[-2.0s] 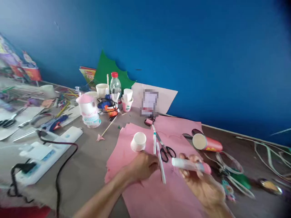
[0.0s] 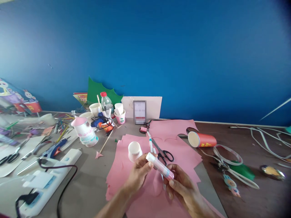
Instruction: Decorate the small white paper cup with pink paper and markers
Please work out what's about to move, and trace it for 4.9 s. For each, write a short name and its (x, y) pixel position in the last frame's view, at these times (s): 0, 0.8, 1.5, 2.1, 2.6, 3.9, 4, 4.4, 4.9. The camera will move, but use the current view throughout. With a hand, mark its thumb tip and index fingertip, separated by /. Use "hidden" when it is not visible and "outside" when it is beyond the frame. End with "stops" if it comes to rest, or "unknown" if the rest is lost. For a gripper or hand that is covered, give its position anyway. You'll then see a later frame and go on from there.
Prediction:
pink and white glue stick: (160, 166) (159, 169) (164, 172) (177, 175) (164, 186) (167, 181) (165, 180) (165, 187) (164, 190)
left hand: (152, 163)/(157, 158) (153, 165)/(158, 160) (153, 169)/(159, 162) (153, 164)/(160, 166) (153, 174)/(157, 172) (155, 175)/(158, 172) (155, 173)/(157, 173) (155, 175)/(158, 172) (155, 176)/(158, 171)
right hand: (167, 178)/(167, 173) (165, 171)/(163, 188) (173, 193)/(168, 169) (184, 173)/(175, 169) (165, 191)/(159, 180) (168, 185)/(161, 179) (165, 183)/(160, 176) (166, 190)/(160, 182) (164, 194)/(159, 188)

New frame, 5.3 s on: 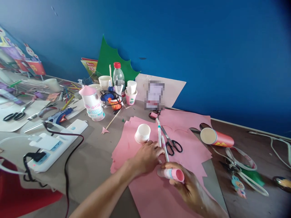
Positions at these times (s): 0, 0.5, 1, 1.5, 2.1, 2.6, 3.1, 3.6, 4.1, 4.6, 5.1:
pink and white glue stick: (171, 174) (172, 173) (172, 173) (171, 173) (196, 155) (195, 153) (196, 147) (206, 144) (202, 148) (201, 150) (202, 151)
left hand: (159, 161)/(163, 157) (159, 161)/(163, 157) (160, 161)/(163, 157) (159, 161)/(163, 156) (159, 160)/(163, 157) (158, 159)/(163, 157) (156, 162)/(162, 159) (154, 162)/(160, 160) (156, 161)/(157, 161) stops
right hand: (172, 180)/(164, 169) (173, 176)/(165, 168) (172, 176)/(166, 167) (173, 176)/(166, 166) (200, 162)/(198, 151) (201, 154)/(200, 151) (195, 151)/(201, 144) (206, 150)/(212, 142) (206, 155)/(204, 144) (206, 156)/(203, 144) (206, 155)/(207, 146)

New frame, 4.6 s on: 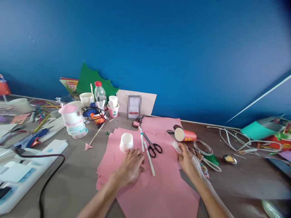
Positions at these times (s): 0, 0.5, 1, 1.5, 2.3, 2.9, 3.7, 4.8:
pink paper circle: (142, 177) (142, 175) (142, 176) (143, 174) (145, 165) (149, 150) (147, 150) (149, 153)
left hand: (141, 167)/(143, 166) (141, 168)/(142, 167) (142, 170)/(142, 168) (142, 169)/(141, 169) (144, 161)/(143, 159) (147, 152)/(143, 157) (151, 151)/(144, 148) (154, 152)/(146, 158)
right hand: (182, 153)/(178, 143) (181, 152)/(181, 144) (174, 149)/(174, 142) (153, 155)/(150, 148) (151, 160)/(147, 153) (157, 150)/(155, 152) (155, 149)/(152, 152) (153, 152)/(152, 158)

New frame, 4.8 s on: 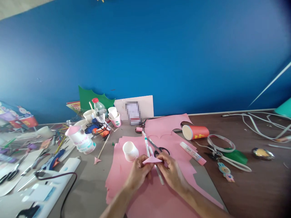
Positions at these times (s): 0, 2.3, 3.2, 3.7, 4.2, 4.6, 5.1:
pink paper circle: (152, 160) (154, 159) (152, 159) (151, 167) (148, 168) (148, 166) (149, 161)
left hand: (156, 160)/(151, 166) (155, 163)/(153, 167) (153, 162)/(151, 167) (145, 166)/(150, 165) (140, 161)/(150, 156) (142, 157)/(146, 150) (147, 155)/(147, 152)

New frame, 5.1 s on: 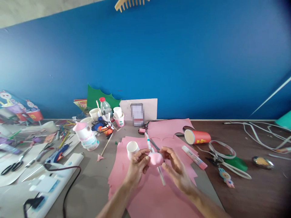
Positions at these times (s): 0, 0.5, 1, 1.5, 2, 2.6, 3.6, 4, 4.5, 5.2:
pink and white glue stick: (194, 157) (194, 157) (194, 157) (194, 157) (192, 152) (184, 144) (178, 152) (181, 151) (180, 164) (179, 169)
pink paper circle: (156, 159) (151, 176) (148, 170) (150, 179) (150, 179) (150, 179) (161, 171) (163, 173) (155, 182) (154, 196)
left hand: (151, 155)/(150, 152) (154, 162)/(156, 156) (123, 145)/(126, 142) (139, 155)/(130, 137) (137, 153)/(133, 143) (141, 155)/(134, 140) (154, 166)/(158, 159) (149, 170)/(159, 173) (141, 174)/(150, 180) (143, 189)/(152, 191)
right hand: (163, 162)/(161, 151) (158, 171)/(157, 158) (158, 160)/(157, 153) (167, 154)/(165, 147) (194, 154)/(191, 149) (184, 146)/(185, 139) (180, 154)/(178, 147) (184, 153)/(182, 143) (185, 166)/(174, 154) (184, 178)/(170, 164)

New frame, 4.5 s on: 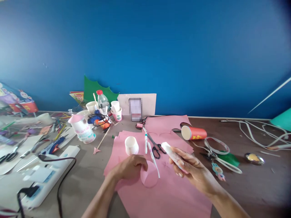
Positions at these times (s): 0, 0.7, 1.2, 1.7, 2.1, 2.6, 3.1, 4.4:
pink and white glue stick: (175, 157) (172, 162) (171, 161) (169, 162) (171, 161) (162, 174) (156, 183) hidden
pink paper circle: (149, 174) (148, 188) (150, 188) (146, 184) (148, 179) (147, 176) (140, 179) (141, 180)
left hand: (136, 167)/(145, 173) (138, 181)/(147, 183) (147, 190)/(156, 188) (153, 193)/(152, 175) (145, 176)/(151, 170) (142, 169)/(149, 168) (139, 170)/(143, 169) (140, 171)/(141, 169)
right hand: (180, 160)/(169, 149) (178, 171)/(165, 158) (181, 165)/(163, 155) (177, 167)/(162, 158) (180, 166)/(163, 157) (164, 185)/(153, 171) (154, 194)/(148, 178) unknown

